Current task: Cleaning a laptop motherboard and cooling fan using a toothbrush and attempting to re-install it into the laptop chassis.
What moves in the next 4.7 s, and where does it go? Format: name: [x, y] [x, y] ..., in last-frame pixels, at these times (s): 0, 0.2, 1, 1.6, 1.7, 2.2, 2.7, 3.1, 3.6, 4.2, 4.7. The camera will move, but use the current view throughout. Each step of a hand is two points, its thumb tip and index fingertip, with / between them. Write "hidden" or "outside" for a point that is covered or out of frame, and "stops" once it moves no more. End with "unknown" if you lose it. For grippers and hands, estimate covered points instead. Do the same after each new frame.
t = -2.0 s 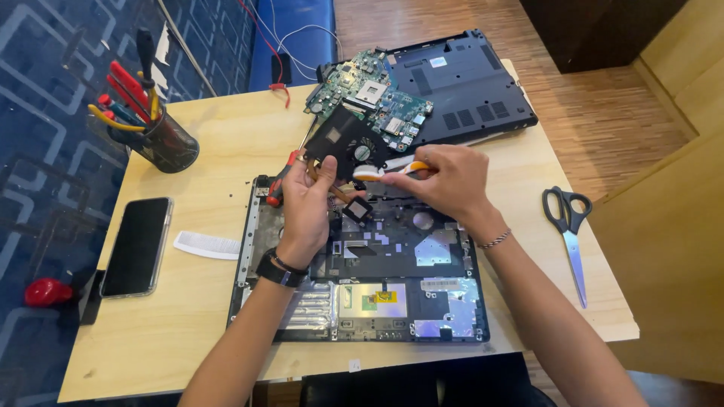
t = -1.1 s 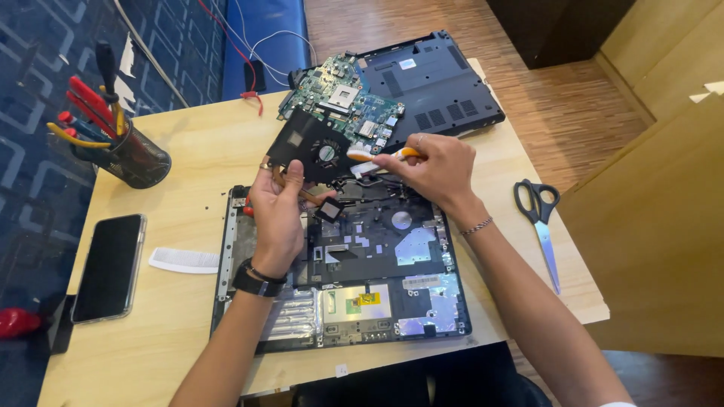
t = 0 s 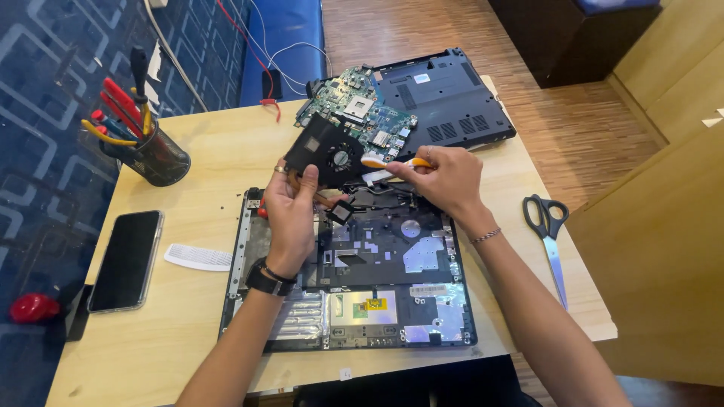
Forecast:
black cooling fan with copper heat pipe: [327, 155] [343, 162] [341, 162] [343, 163] [346, 163] [335, 160] [349, 166] [354, 170] [345, 165] stops
orange and white toothbrush: [412, 163] [383, 180] [392, 178] [396, 181] [393, 179] [406, 171] [396, 180] [398, 180] [400, 178] stops
left hand: [312, 167]/[313, 159] [321, 172]/[321, 161] [321, 174]/[319, 161] [326, 174]/[325, 165] [327, 173]/[326, 164] [319, 173]/[316, 162] [328, 175]/[327, 165] [332, 178]/[332, 168] [325, 177]/[326, 166] stops
right hand: [386, 170]/[422, 180] [364, 184]/[403, 190] [373, 183]/[410, 190] [374, 185]/[410, 191] [374, 184]/[408, 190] [383, 177]/[419, 186] [374, 186]/[411, 192] [374, 188]/[412, 193] [376, 185]/[413, 192] stops

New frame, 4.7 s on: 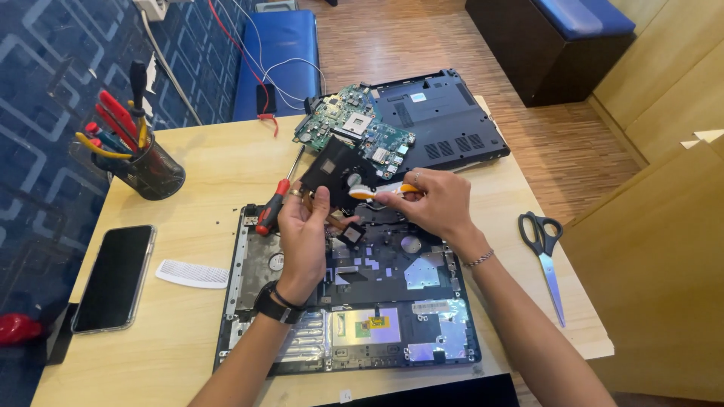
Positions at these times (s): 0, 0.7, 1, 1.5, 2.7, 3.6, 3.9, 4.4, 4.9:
right hand: [376, 194]/[408, 204] [384, 190]/[419, 198] [375, 197]/[410, 205] [382, 193]/[413, 203] [380, 193]/[407, 204] [387, 185]/[414, 199] [385, 182]/[417, 197] [374, 194]/[405, 205] [380, 190]/[412, 201]

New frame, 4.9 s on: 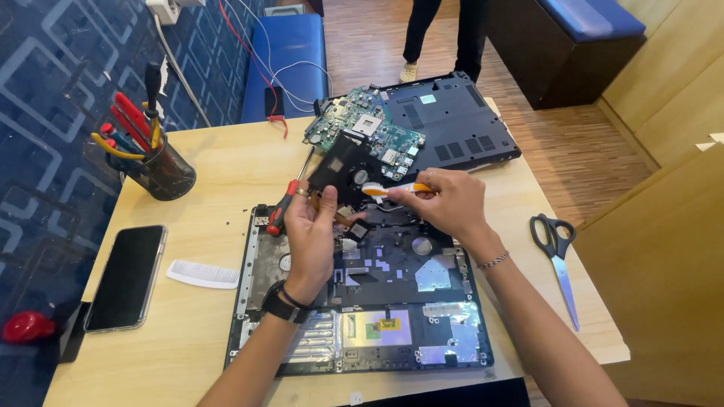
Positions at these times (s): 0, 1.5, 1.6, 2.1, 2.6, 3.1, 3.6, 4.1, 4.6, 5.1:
black cooling fan with copper heat pipe: [348, 172] [348, 170] [357, 172] [347, 167] [353, 168] [310, 157] [327, 157] [329, 152] [343, 170] [336, 166]
orange and white toothbrush: [412, 188] [409, 184] [400, 189] [411, 186] [402, 188] [404, 195] [415, 171] [414, 179] [451, 166] [471, 157]
left hand: [328, 188]/[328, 171] [326, 185]/[330, 172] [330, 185]/[334, 174] [327, 184]/[324, 167] [325, 182]/[325, 167] [286, 174]/[295, 174] [296, 164]/[316, 162] [316, 176]/[295, 162] [340, 189]/[325, 170] [318, 175]/[312, 162]
right hand: [391, 191]/[422, 203] [387, 186]/[415, 199] [382, 190]/[411, 200] [390, 187]/[419, 198] [387, 190]/[420, 199] [383, 200]/[422, 208] [394, 178]/[404, 192] [385, 206]/[388, 203] [413, 193]/[418, 197] [432, 153]/[426, 158]

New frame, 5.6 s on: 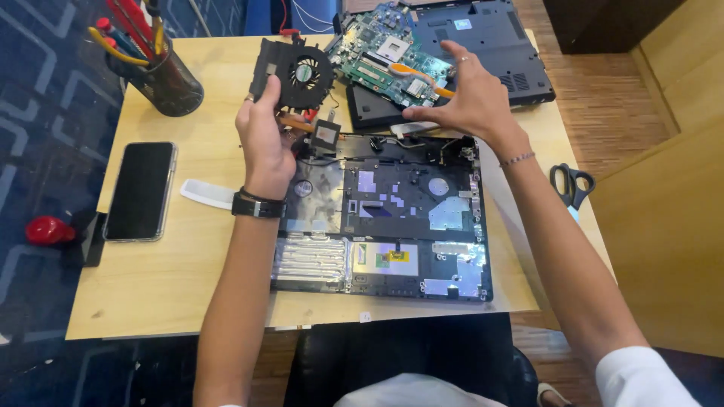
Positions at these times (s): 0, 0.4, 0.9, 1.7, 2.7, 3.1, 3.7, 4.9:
black cooling fan with copper heat pipe: [294, 75] [287, 73] [325, 95] [413, 173] [413, 173] [413, 173] [413, 173] [427, 94]
orange and white toothbrush: [436, 87] [416, 77] [425, 71] [504, 69] [516, 127] [435, 201] [405, 209] [425, 93]
green laptop motherboard: [391, 58] [387, 56] [396, 66] [446, 73] [477, 116] [371, 149] [282, 213] [299, 220]
red and black screwdriver: [310, 114] [310, 114] [306, 119] [302, 125] [271, 98] [267, 109] [259, 133] [259, 133]
left hand: [274, 77]/[277, 86] [264, 76]/[270, 82] [307, 91]/[309, 93] [334, 125]/[305, 124] [277, 92]/[272, 75] [316, 116]/[316, 75] [221, 200]/[223, 185] [241, 212]/[231, 196]
right hand: [405, 115]/[442, 46] [402, 121]/[428, 46] [409, 130]/[451, 77] [437, 125]/[501, 14] [450, 156]/[524, 90] [395, 236]/[442, 135] [387, 239]/[419, 163] [419, 119]/[450, 90]

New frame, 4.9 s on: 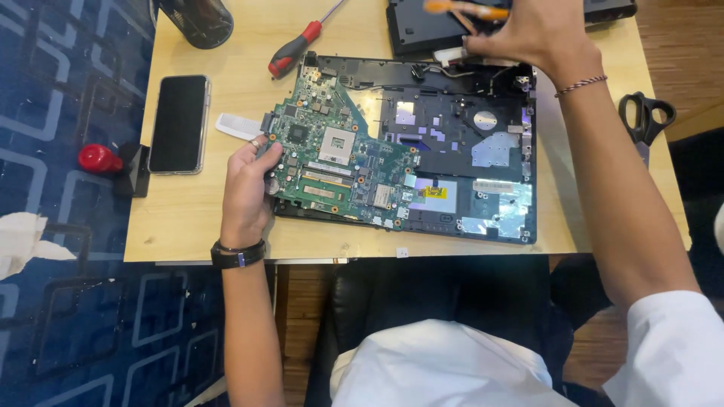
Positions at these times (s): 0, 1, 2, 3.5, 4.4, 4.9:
black cooling fan with copper heat pipe: [481, 9] [477, 38] stops
orange and white toothbrush: [477, 10] [441, 111] [498, 36] [516, 23] [450, 66] [448, 69]
green laptop motherboard: [336, 156] [357, 119] [385, 83] [386, 93] [354, 132] [356, 135]
left hand: [279, 144]/[267, 132] [291, 123]/[287, 104] unknown
right hand: [469, 43]/[508, 5] [417, 105]/[423, 68] [442, 65]/[485, 78] [466, 40]/[454, 30] [414, 86]/[409, 68] [418, 88]/[414, 71]

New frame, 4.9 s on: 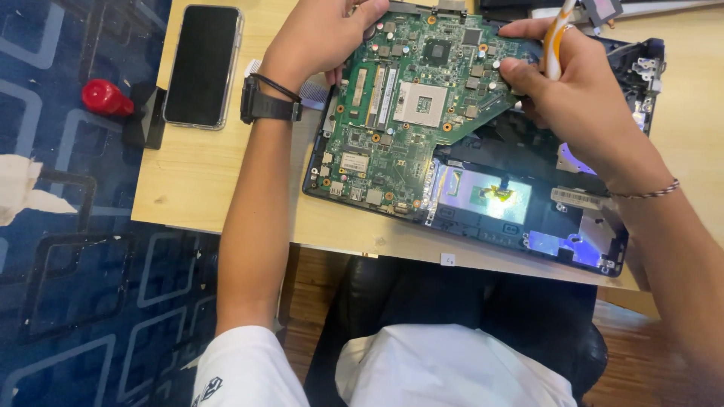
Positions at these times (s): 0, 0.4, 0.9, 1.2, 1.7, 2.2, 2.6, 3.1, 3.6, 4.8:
orange and white toothbrush: [554, 40] [529, 48] [517, 56] [513, 57] [515, 61] [534, 58] [558, 50] [597, 14] hidden outside
green laptop motherboard: [409, 111] [410, 118] [408, 119] [409, 120] [400, 129] [397, 122] [398, 115] [370, 119] [386, 120] outside
left hand: [377, 6]/outside [384, 17]/[383, 18] [384, 26]/[382, 25] [386, 25]/[382, 20] [386, 31]/[373, 29] [370, 27]/[355, 25] [369, 18]/[358, 24] [357, 9]/[348, 35] [360, 2]/[364, 26] outside
right hand: [505, 61]/[503, 37] [502, 79]/[500, 57] [499, 86]/[499, 61] [497, 82]/[503, 59] [498, 93]/[495, 81] [501, 85]/[513, 87] [508, 76]/[504, 69] [554, 16]/[528, 65] outside outside

